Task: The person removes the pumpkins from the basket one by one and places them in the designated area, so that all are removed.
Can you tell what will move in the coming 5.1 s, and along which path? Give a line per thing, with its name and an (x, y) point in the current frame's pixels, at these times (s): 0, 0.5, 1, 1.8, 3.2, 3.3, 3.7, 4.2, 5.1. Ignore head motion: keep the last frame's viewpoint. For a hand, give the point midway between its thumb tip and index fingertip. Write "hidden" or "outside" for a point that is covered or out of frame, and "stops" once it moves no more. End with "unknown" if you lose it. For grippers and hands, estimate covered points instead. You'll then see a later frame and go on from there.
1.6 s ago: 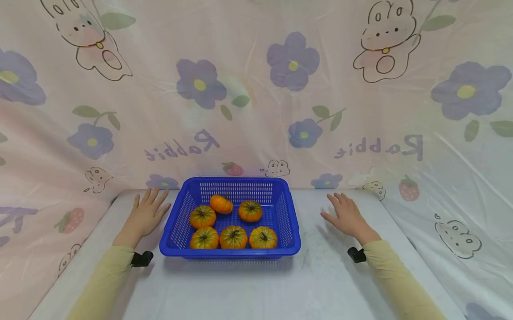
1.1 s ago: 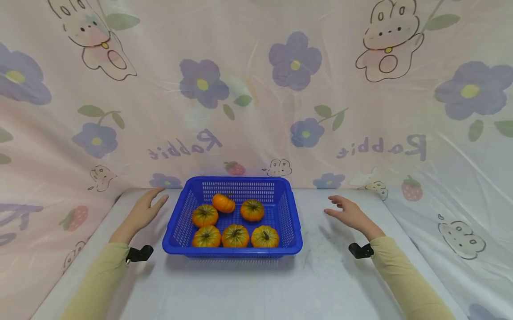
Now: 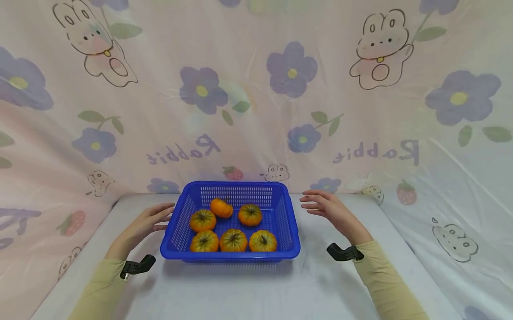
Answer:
orange pumpkin with green stem: (263, 242) (263, 242) (263, 242) (263, 242) (263, 242) (263, 242) (263, 242) (262, 242) (266, 220)
right hand: (308, 196) (294, 200) (279, 203) (262, 211) (257, 231) (257, 231) (259, 235) (260, 236) (268, 212)

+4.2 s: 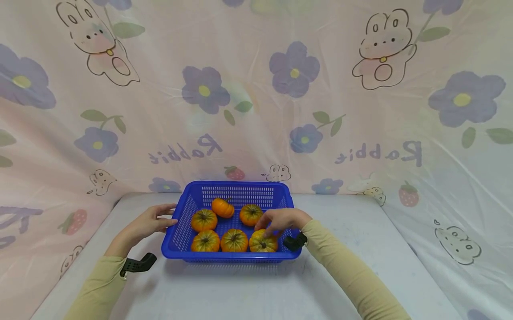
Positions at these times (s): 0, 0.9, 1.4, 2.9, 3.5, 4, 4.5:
orange pumpkin with green stem: (263, 242) (267, 220) (279, 207) (308, 207) (309, 213) stops
right hand: (261, 237) (269, 212) (285, 200) (319, 202) (320, 209) (320, 211) (324, 210)

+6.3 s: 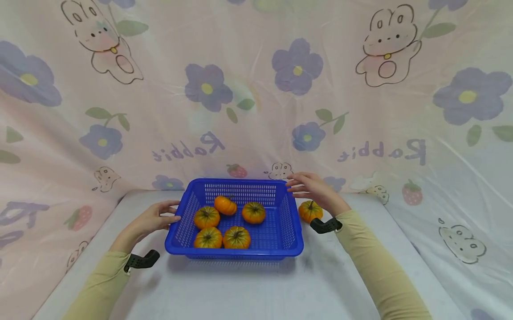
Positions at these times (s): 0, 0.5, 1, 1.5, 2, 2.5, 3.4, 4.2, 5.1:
orange pumpkin with green stem: (236, 238) (236, 238) (236, 238) (236, 238) (236, 238) (236, 238) (238, 240) (241, 239) (246, 221)
right hand: (293, 177) (272, 188) (253, 202) (244, 212) (240, 222) (237, 227) (240, 231) (240, 234) (249, 211)

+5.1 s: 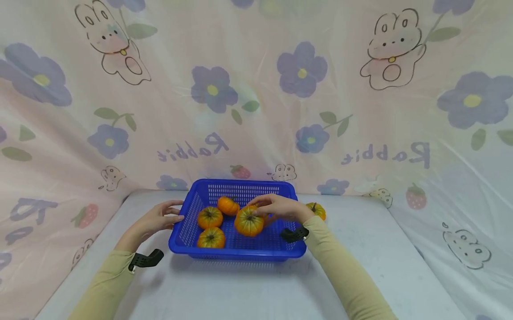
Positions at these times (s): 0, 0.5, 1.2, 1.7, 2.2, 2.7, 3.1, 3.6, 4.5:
orange pumpkin with green stem: (249, 221) (267, 202) (297, 198) (315, 195) (332, 199) (339, 206) (339, 211) stops
right hand: (252, 212) (274, 193) (306, 192) (327, 190) (345, 195) (353, 203) (354, 209) (352, 212) (352, 214)

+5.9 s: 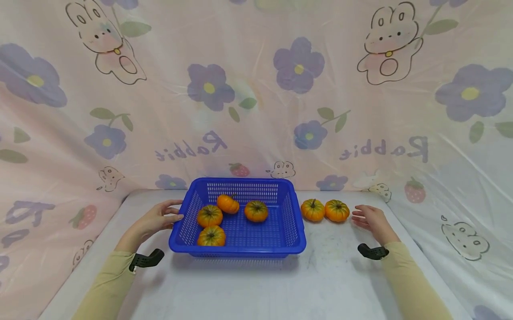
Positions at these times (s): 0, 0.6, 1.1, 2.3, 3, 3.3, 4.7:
right hand: (360, 207) (346, 188) (319, 180) (269, 189) (263, 197) (263, 198) (254, 211)

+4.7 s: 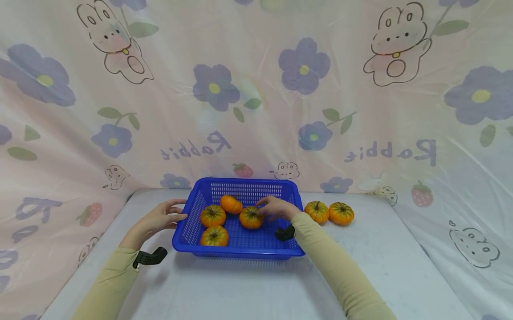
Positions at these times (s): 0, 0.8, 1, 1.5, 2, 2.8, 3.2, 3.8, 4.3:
orange pumpkin with green stem: (252, 218) (251, 218) (251, 217) (251, 220) (250, 222) (249, 223) (252, 216) (262, 210) (273, 209)
right hand: (257, 212) (257, 213) (257, 214) (256, 217) (255, 219) (253, 220) (255, 211) (264, 204) (276, 202)

